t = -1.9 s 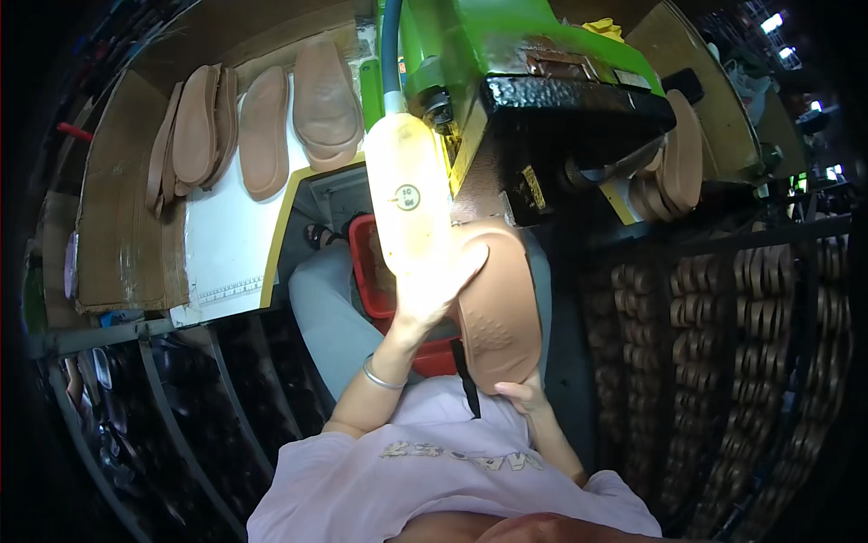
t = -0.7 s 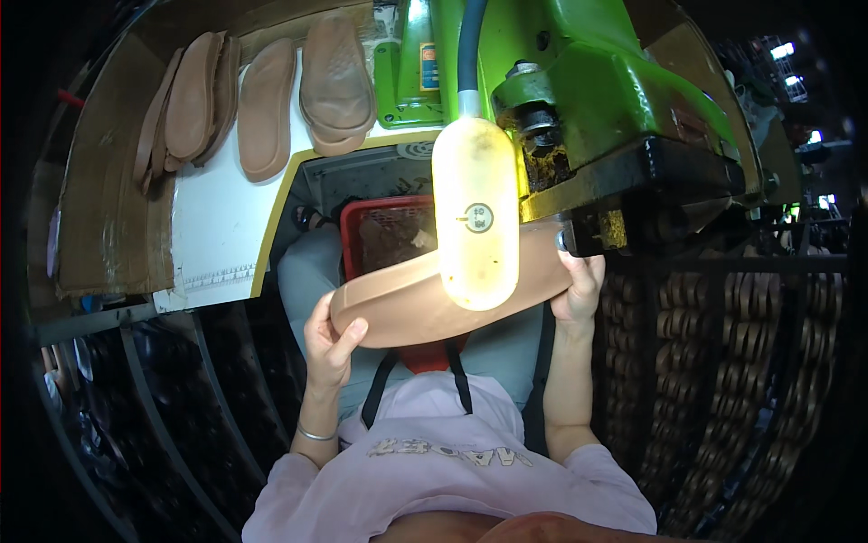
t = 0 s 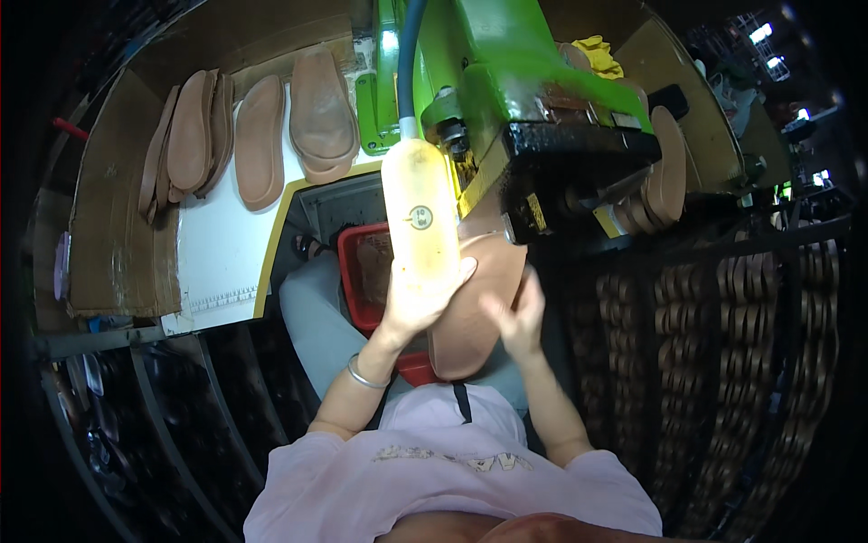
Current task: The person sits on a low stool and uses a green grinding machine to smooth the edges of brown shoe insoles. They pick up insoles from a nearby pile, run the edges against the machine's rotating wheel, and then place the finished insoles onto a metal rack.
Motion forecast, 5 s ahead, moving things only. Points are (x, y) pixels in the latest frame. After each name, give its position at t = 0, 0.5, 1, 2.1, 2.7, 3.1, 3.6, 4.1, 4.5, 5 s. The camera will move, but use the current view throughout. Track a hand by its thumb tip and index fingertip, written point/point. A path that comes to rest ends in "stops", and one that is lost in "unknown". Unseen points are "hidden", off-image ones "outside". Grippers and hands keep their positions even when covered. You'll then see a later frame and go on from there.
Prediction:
tan shoe insole: (476, 307) (520, 300) (487, 282) (465, 314) (352, 324) (264, 203) (235, 134) (258, 134) stops
tan shoe insole: (190, 130) (190, 130) (190, 130) (190, 130) (190, 130) (190, 130) (190, 130) (193, 134) (195, 267) (429, 323)
left hand: (469, 265)/(465, 251) (457, 286)/(447, 254) (398, 277)/(393, 254) (469, 290)/(461, 259) (336, 301)/(329, 275) (143, 222)/(138, 209) (204, 189)/(203, 181) (193, 165)/(207, 174) (213, 343)/(200, 322) (412, 311)/(403, 284)
right hand: (483, 298)/(499, 265) (593, 324)/(592, 308) (578, 222)/(570, 211) (486, 273)/(507, 245) (378, 329)/(389, 261) (365, 227)/(361, 224) (292, 108)/(316, 78) (322, 277)/(316, 263) (358, 312)/(351, 295) (444, 350)/(443, 307)

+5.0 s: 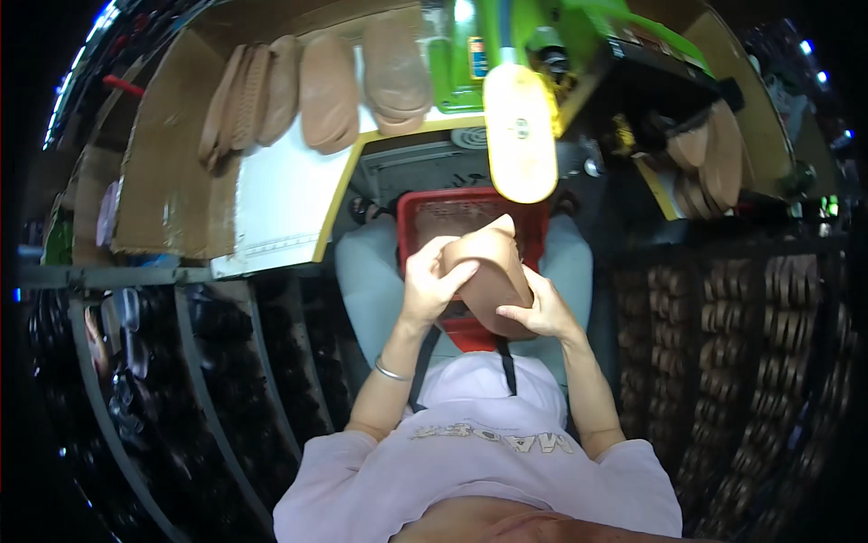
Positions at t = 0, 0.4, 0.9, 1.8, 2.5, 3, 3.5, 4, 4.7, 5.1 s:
tan shoe insole: (491, 278) (546, 278) (554, 286) (540, 285) (592, 243) (505, 245) (479, 267) (537, 268) (587, 255) (541, 249)
left hand: (475, 266)/(467, 239) (559, 252)/(555, 226) (563, 250)/(554, 210) (524, 237)/(523, 220) (532, 244)/(525, 214) (442, 249)/(436, 221) (404, 299)/(401, 275) (544, 227)/(540, 209) (514, 249)/(510, 213) (471, 237)/(468, 214)
right hand: (501, 312)/(503, 269) (529, 331)/(530, 292) (549, 368)/(548, 341) (537, 365)/(538, 340) (681, 237)/(690, 219) (622, 204)/(628, 178) (561, 223)/(567, 188) (555, 246)/(569, 219) (660, 265)/(663, 252) (634, 207)/(639, 191)

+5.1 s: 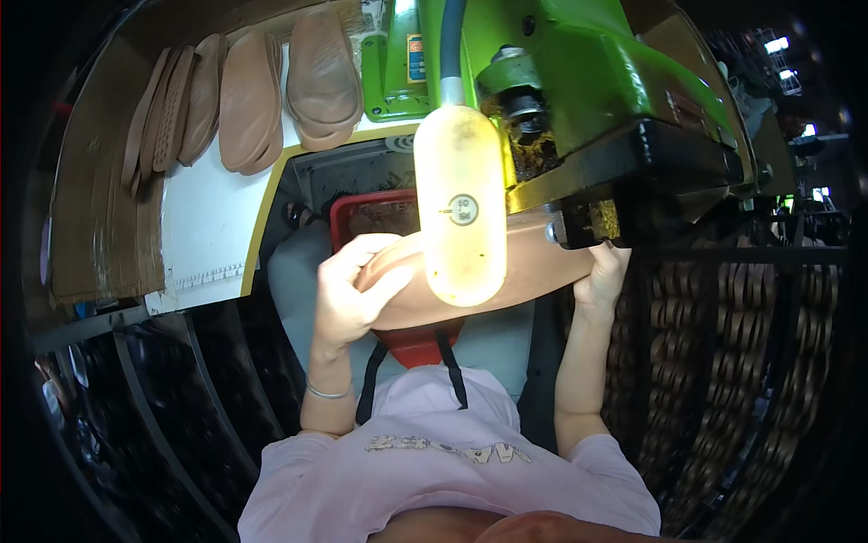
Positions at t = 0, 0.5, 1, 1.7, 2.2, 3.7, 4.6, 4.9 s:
tan shoe insole: (481, 276) (397, 302) (432, 312) (327, 63) (320, 68) stops
tan shoe insole: (174, 109) (174, 109) (174, 109) (174, 109) (164, 109) (483, 315) (484, 268) (429, 293)
left hand: (403, 272)/(399, 245) (303, 311)/(301, 295) (422, 360)/(414, 337) (177, 141)/(162, 155) (155, 143)/(160, 146) (447, 254)/(452, 248) (388, 287)/(386, 258) (344, 325)/(345, 297)
right hand: (585, 226)/(591, 206) (485, 252)/(490, 217) (451, 266)/(486, 234) (340, 106)/(344, 98) (318, 239)/(314, 233) (486, 393)/(488, 367) (593, 235)/(601, 215) (550, 247)/(559, 212)

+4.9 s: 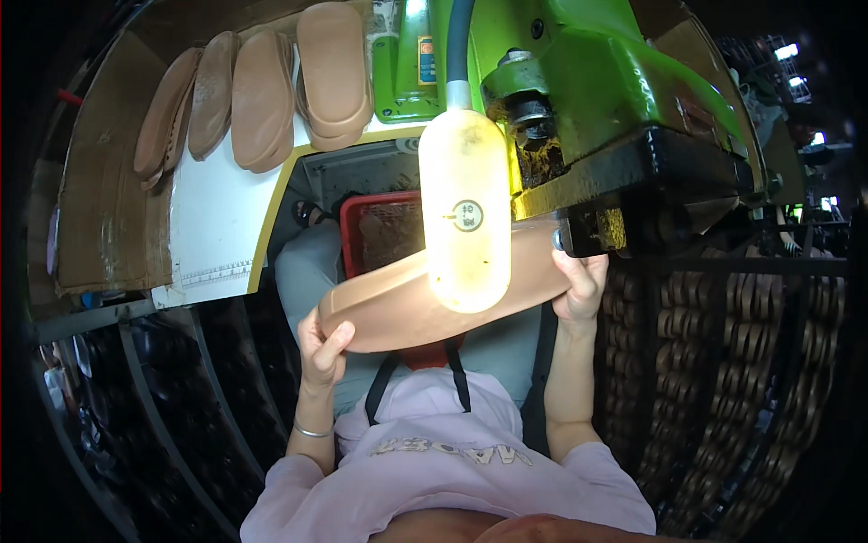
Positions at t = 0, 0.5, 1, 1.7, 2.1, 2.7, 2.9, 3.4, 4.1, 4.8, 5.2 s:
tan shoe insole: (437, 296) (471, 307) (433, 314) (495, 313) (552, 287) (497, 275) (433, 282) (443, 289) (431, 286) (459, 319) (469, 300)
left hand: (351, 325)/(352, 296) (456, 302)/(456, 273) (415, 294)/(414, 266) (460, 286)/(452, 251) (486, 272)/(480, 236) (405, 283)/(399, 250) (332, 285)/(326, 250) (358, 305)/(354, 289) (336, 272)/(341, 257) (449, 360)/(444, 328) (489, 276)/(482, 241)
right hand: (559, 254)/(570, 219) (520, 237)/(535, 206) (479, 247)/(493, 211) (524, 375)/(530, 354) (631, 301)/(634, 286) (605, 210)/(604, 192) (554, 233)/(557, 202) (559, 237)/(563, 212) (567, 233)/(566, 209) (476, 249)/(503, 230) (523, 254)/(548, 252)

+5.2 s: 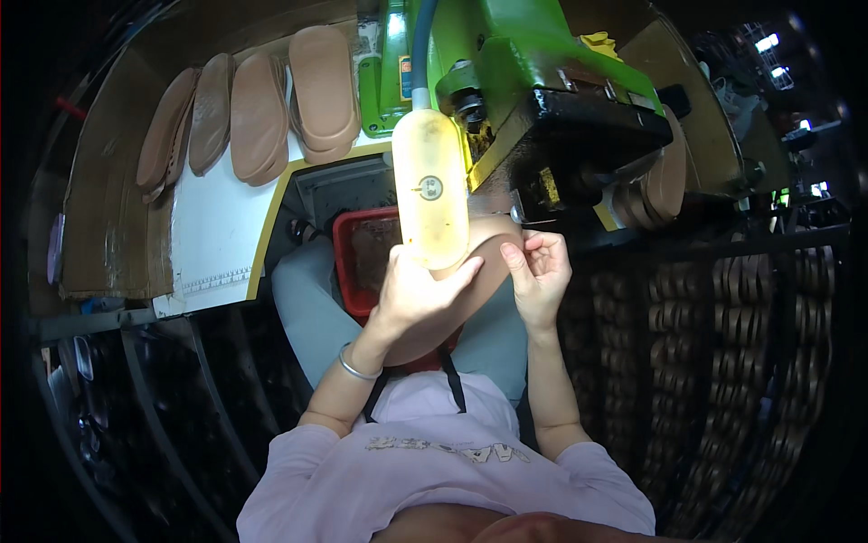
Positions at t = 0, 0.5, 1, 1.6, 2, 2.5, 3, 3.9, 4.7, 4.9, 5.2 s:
tan shoe insole: (454, 296) (411, 306) (375, 288) (430, 309) (357, 322) (282, 197) (257, 106) stops
darker brown shoe insole: (210, 114) (210, 114) (210, 114) (210, 114) (210, 114) (210, 114) (196, 130) (481, 301) (521, 274) (500, 263) (432, 280)
left hand: (472, 272)/(463, 240) (391, 281)/(376, 258) (378, 289)/(362, 259) (434, 266)/(428, 253) (357, 284)/(342, 241) (186, 173)/(189, 176) (217, 158)/(185, 158) (492, 262)/(481, 252) (445, 270)/(439, 241) (426, 269)/(416, 240) (352, 302)/(349, 277)
right hand: (502, 250)/(526, 247) (425, 267)/(446, 242) (417, 272)/(429, 243) (470, 257)/(487, 237) (388, 273)/(398, 241) (332, 246)/(329, 208) (270, 219)/(270, 209) (450, 378)/(445, 352) (598, 298)/(610, 280) (594, 251)/(606, 235) (553, 241)/(565, 221)

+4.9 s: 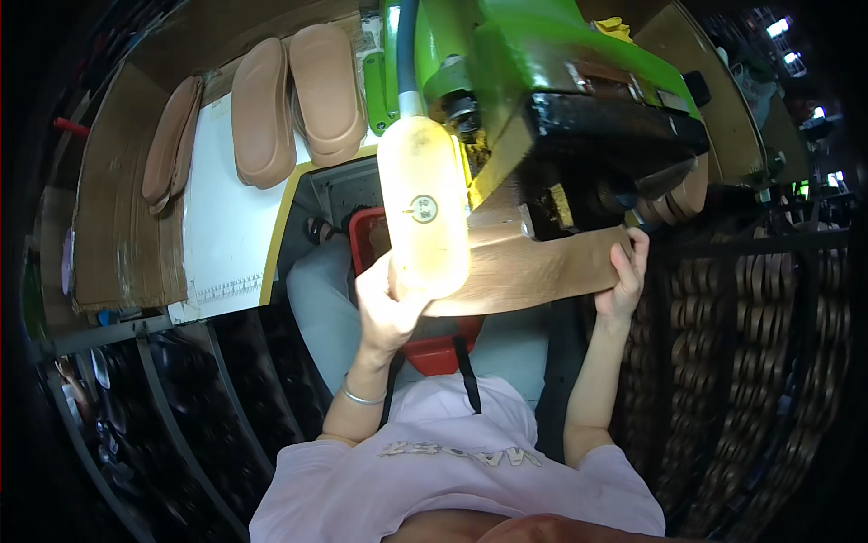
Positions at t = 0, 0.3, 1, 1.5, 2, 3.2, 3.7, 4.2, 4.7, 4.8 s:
darker brown shoe insole: (515, 269) (444, 289) (481, 313) (529, 307) (508, 272) (445, 334) (466, 318) (431, 319) (271, 293) (239, 249)
left hand: (438, 276)/(427, 246) (364, 310)/(360, 284) (473, 266)/(470, 233) (466, 292)/(454, 257) (430, 267)/(425, 244) (440, 369)/(431, 333) (479, 276)/(471, 243) (404, 294)/(388, 271) (200, 317)/(197, 293) (191, 308)/(183, 280)
right hand: (615, 251)/(626, 233) (571, 243)/(584, 221) (495, 268)/(519, 239) (601, 356)/(603, 337) (624, 207)/(622, 191) (458, 265)/(476, 240) (519, 258)/(541, 243) (436, 280)/(465, 262) (411, 267)/(404, 258) (405, 216)/(391, 199)

